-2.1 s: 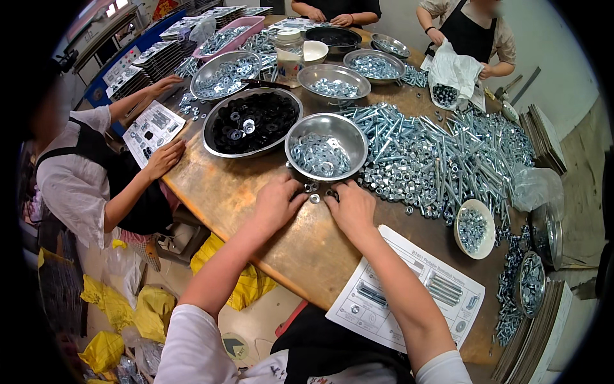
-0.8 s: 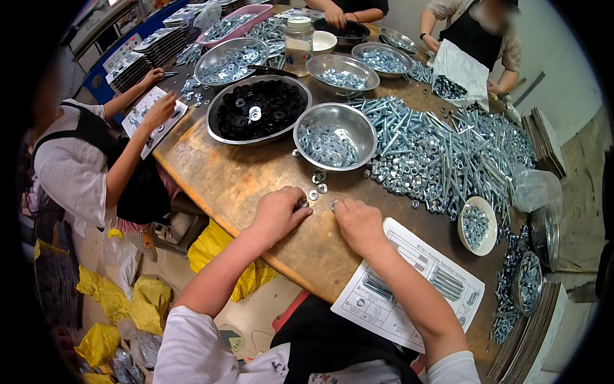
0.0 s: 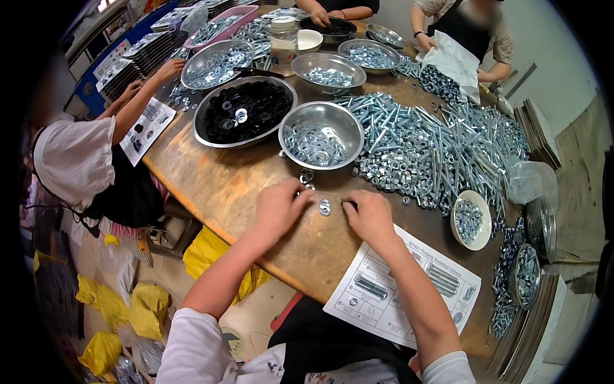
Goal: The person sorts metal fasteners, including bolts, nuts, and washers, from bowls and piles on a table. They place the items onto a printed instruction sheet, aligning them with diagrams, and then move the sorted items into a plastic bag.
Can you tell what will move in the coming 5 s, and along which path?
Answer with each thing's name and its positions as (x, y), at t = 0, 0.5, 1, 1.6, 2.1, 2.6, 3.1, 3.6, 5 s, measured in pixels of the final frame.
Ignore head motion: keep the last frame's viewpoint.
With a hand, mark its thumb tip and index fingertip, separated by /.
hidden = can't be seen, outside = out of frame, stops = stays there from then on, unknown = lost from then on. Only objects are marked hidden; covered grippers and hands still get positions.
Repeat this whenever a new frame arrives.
bunch of silver hex nuts: (324, 207) (326, 207) (325, 208) (329, 206) (329, 208) (329, 208) (333, 205) (330, 207) (365, 305)
left hand: (313, 197)/(302, 196) (320, 214)/(317, 210) (305, 197)/(309, 190) (321, 209)/(323, 201) (305, 190)/(298, 182) (309, 186)/(300, 186) (330, 198)/(326, 194) (323, 213)/(319, 206) (309, 240)/(311, 233)
right hand: (347, 204)/(346, 202) (347, 202)/(347, 201) (329, 217)/(332, 200) (331, 213)/(331, 196) (341, 208)/(339, 188) (357, 205)/(358, 186) (356, 210)/(357, 190) (337, 212)/(334, 192) (368, 313)/(373, 305)

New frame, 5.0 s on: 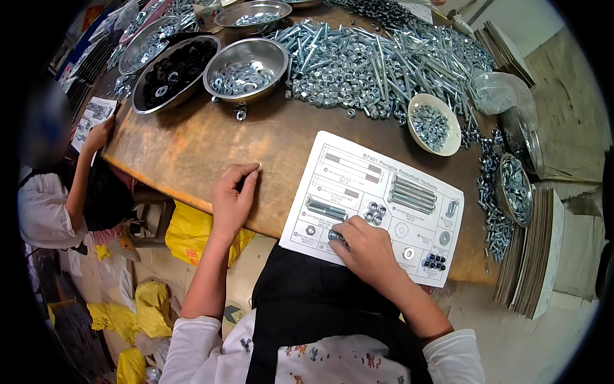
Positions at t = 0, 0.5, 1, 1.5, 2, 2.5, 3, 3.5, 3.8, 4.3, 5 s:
bunch of silver hex nuts: (336, 236) (328, 234) (313, 230) (210, 208) (138, 179) hidden hidden hidden hidden hidden hidden
printed hardware sheet with full set of fasteners: (374, 209) (385, 213) (366, 212) (268, 197) (186, 170) (170, 167) (104, 116) stops
printed hardware diagram sheet: hidden hidden (396, 218) (396, 218) (396, 218) (393, 213) (377, 215) stops
bunch of long silver bolts: hidden hidden hidden hidden hidden hidden hidden (382, 90) (399, 178) (410, 202) (393, 190)
left hand: (256, 173)/(257, 166) (274, 243)/(275, 237) (260, 238)/(261, 233) (172, 215)/(172, 208) (117, 185)/(119, 179) (149, 142)/(150, 133) (368, 85)/(379, 80) (368, 84)/(372, 82) (380, 170)/(380, 163) (404, 213)/(405, 193) (386, 204)/(390, 171)
right hand: (336, 243)/(341, 232) (465, 206)/(464, 197) (458, 203)/(456, 194) (379, 181)/(376, 163) (258, 156)/(251, 144) (313, 172)/(305, 159) (434, 155)/(428, 147) (406, 87)/(407, 87) (391, 92)/(390, 89) (392, 79)/(398, 77) (406, 192)/(409, 188)

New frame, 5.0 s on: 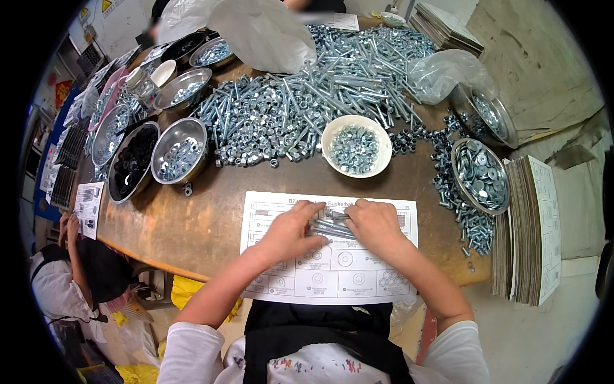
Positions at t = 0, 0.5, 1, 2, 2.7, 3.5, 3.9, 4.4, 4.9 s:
bunch of long silver bolts: (332, 225) (338, 223) (348, 225) (347, 223) (350, 223) (349, 222) (348, 223) (357, 224) (357, 224)
left hand: (325, 242)/(323, 207) (303, 160)/(299, 150) (314, 131)/(311, 127) (333, 234)/(338, 203) (341, 237)/(338, 209) (326, 241)/(322, 195) (332, 243)/(315, 206) (335, 227)/(336, 202) (453, 239)/(456, 235)
right hand: (348, 222)/(351, 217) (345, 227)/(343, 221) (365, 235)/(365, 227) (369, 230)/(368, 222) (373, 241)/(391, 203) (368, 243)/(386, 206) (358, 251)/(375, 216) (463, 257)/(477, 243) (456, 254)/(461, 250)

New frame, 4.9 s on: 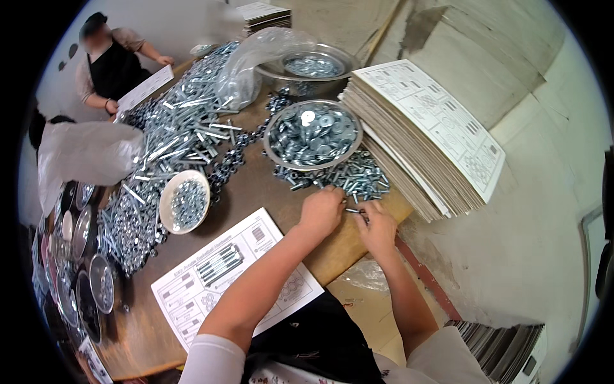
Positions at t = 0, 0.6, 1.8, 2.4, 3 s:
short silver bolt: (353, 210) (267, 229) stops
short silver bolt: (342, 197) (263, 233) stops
handful of dark lock nuts: hidden (229, 165) (231, 165) (265, 194) (264, 198)
left hand: (341, 207)/(342, 200) (262, 246)/(260, 242) (260, 241)/(252, 241) (256, 209)/(246, 189) (262, 198)/(264, 192)
right hand: (357, 216)/(359, 210) (272, 225)/(263, 220) (237, 174)/(236, 159) (280, 203)/(273, 181) (275, 204)/(275, 196)

